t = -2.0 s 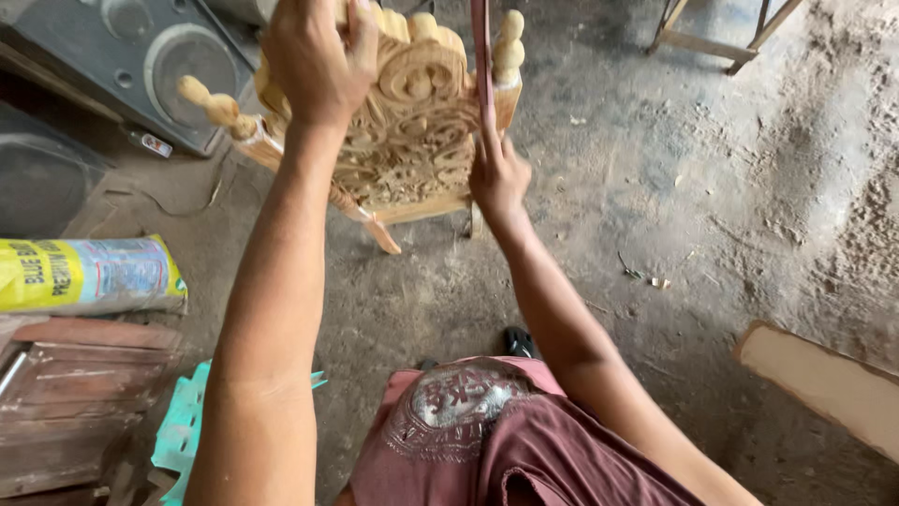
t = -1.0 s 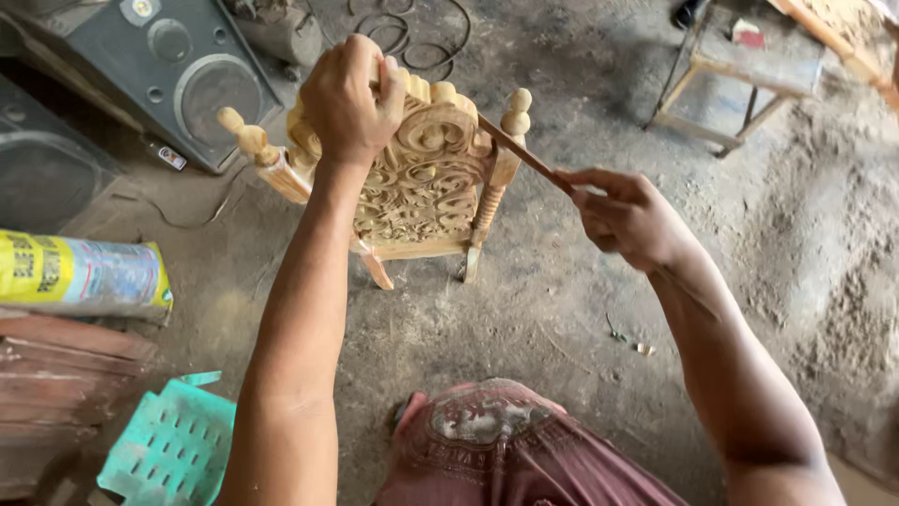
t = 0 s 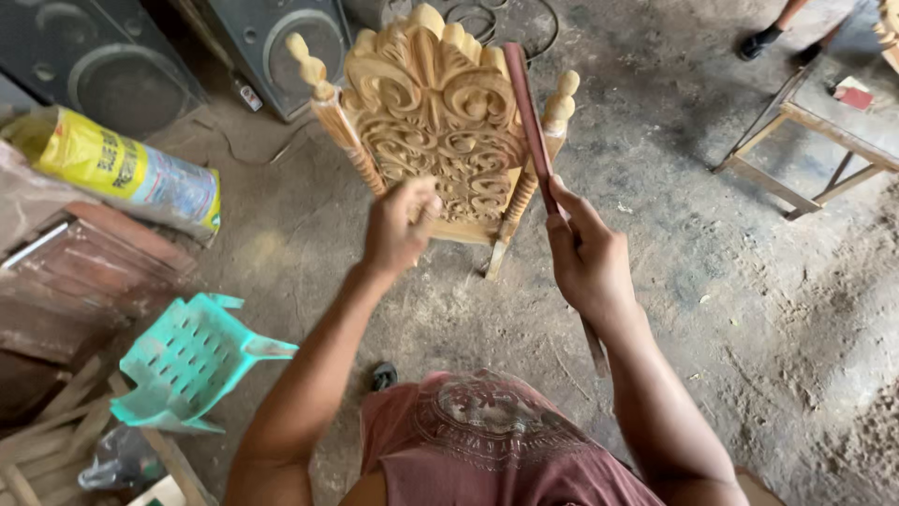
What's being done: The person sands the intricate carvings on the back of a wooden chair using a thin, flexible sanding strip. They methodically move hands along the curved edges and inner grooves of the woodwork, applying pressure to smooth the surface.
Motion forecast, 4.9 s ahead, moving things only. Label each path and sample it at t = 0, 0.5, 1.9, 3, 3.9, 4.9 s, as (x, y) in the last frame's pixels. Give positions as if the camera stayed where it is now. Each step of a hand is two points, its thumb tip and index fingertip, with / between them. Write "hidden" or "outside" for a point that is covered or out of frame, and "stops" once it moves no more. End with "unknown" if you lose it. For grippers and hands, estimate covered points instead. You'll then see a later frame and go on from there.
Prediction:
long reddish sanding stick: (553, 211) (442, 234) (376, 169) (396, 146) (413, 133) (535, 268)
left hand: (438, 195)/(435, 182) (372, 246)/(397, 222) (377, 187)/(378, 161) (411, 133)/(412, 88) (423, 144)/(419, 102) outside
right hand: (557, 216)/(559, 180) (436, 267)/(436, 247) (471, 21)/(502, 68) (488, 24)/(494, 36) (487, 38)/(483, 31) (531, 266)/(537, 239)

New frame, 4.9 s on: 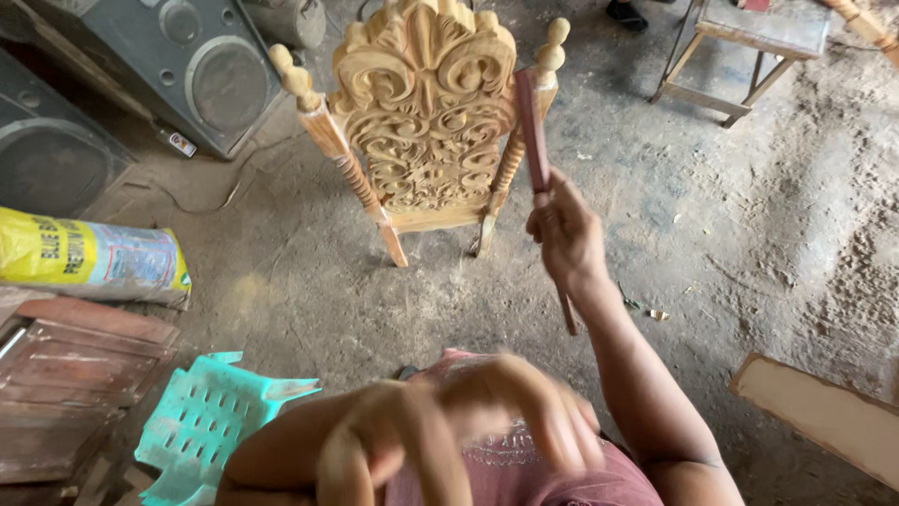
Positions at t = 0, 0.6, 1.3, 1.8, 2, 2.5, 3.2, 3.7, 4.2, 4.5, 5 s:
long reddish sanding stick: (544, 200) (465, 209) (454, 113) (463, 180) (479, 69) (496, 91) (525, 176) (491, 115) (503, 149) (476, 121) (468, 94)
left hand: (389, 474)/(474, 478) (443, 143)/(447, 159) outside/(472, 18) outside/(467, 9) outside outside (456, 42)/outside (434, 82)/(382, 5) (454, 62)/(409, 29) (448, 69)/(410, 32) (452, 73)/(410, 41)
right hand: (541, 197)/(537, 171) (475, 241)/(478, 203) (433, 130)/(463, 108) (455, 182)/(472, 157) (452, 108)/(480, 83) (482, 121)/(507, 86) (524, 164)/(544, 119) (469, 99)/(461, 40) (492, 105)/(496, 73) (471, 109)/(474, 72) (448, 68)/(449, 29)

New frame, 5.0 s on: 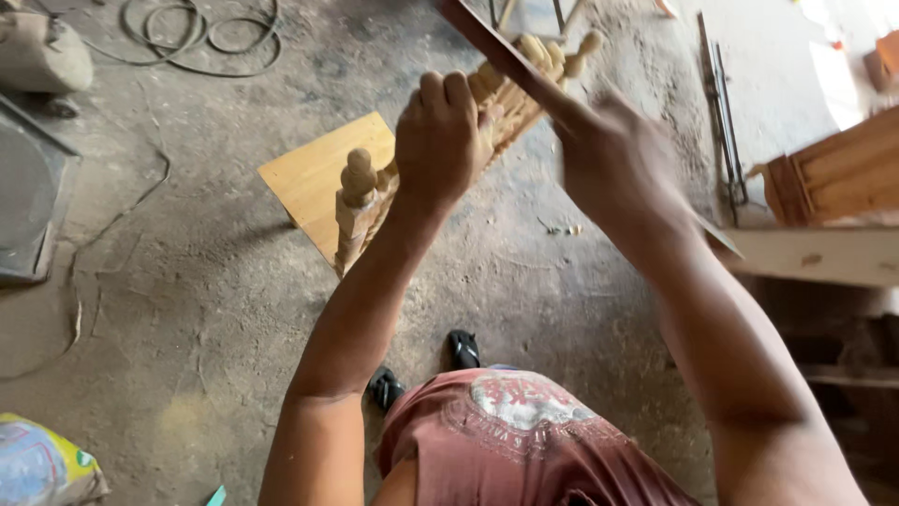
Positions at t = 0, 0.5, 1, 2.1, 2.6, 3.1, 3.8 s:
long reddish sanding stick: (590, 134) (577, 133) (605, 124) (581, 91) (623, 142) (581, 117) (581, 100)
left hand: (502, 112)/(460, 95) (484, 108)/(457, 93) (487, 98)/(459, 86) (486, 121)/(457, 106) (483, 121)/(456, 107) (481, 107)/(450, 95) (482, 105)/(450, 89)
right hand: (562, 116)/(539, 79) (562, 120)/(530, 77) (562, 86)/(539, 58) (534, 73)/(509, 50) (572, 137)/(548, 110) (532, 78)/(501, 47) (543, 95)/(518, 53)

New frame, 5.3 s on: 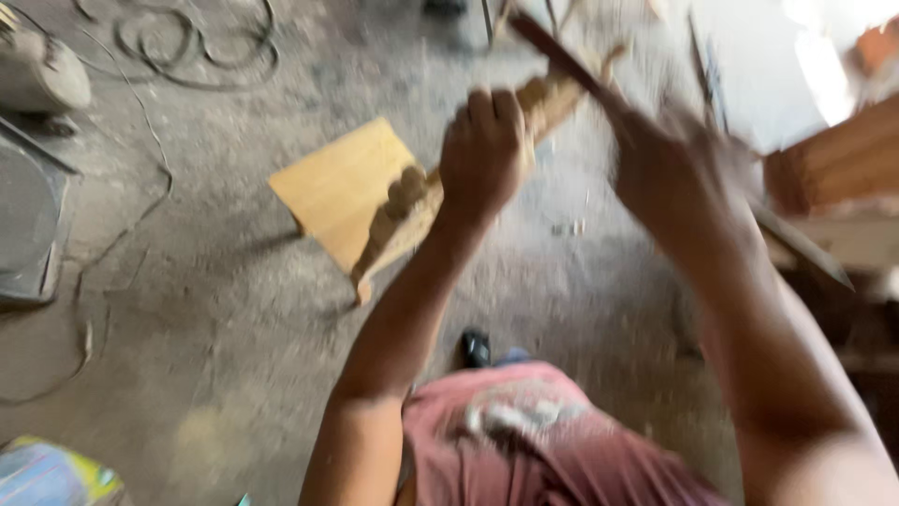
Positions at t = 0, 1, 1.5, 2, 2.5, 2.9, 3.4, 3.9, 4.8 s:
long reddish sanding stick: (667, 148) (719, 114) (595, 91) (606, 296) (557, 343) (545, 305) (382, 217) (384, 196) (444, 193)
left hand: (526, 109)/(503, 95) (517, 119)/(492, 104) (511, 102)/(485, 84) (505, 257)/(472, 232) (562, 344)/(572, 330) (562, 346)/(533, 331) (402, 228)/(382, 210) (413, 207)/(383, 183) (451, 183)/(425, 157)
right hand: (625, 119)/(597, 77) (628, 103)/(592, 70) (572, 106)/(547, 70) (611, 300)/(606, 275) (583, 345)/(575, 299) (536, 300)/(539, 298) unknown

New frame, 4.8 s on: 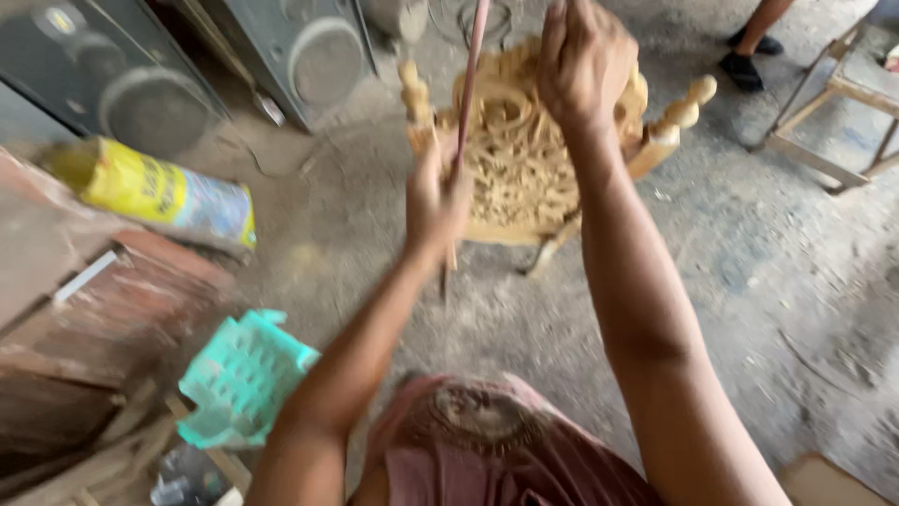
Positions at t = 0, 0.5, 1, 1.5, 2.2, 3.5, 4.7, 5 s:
long reddish sanding stick: (461, 152) (491, 90) (495, 191) (508, 62) (513, 71) (431, 106) (447, 124) (448, 84)
left hand: (469, 147)/(464, 119) (517, 99)/(504, 87) (506, 195)/(491, 139) (514, 96)/(513, 63) (526, 87)/(532, 75) (438, 129)/(444, 119) (450, 160)/(447, 125) (457, 118)/(448, 62)
right hand: (564, 3)/(564, 38) outside/(576, 52) (568, 8)/(575, 38) (563, 4)/(569, 28) outside/(571, 18) outside/(594, 17) outside/(585, 15) outside/(581, 22)

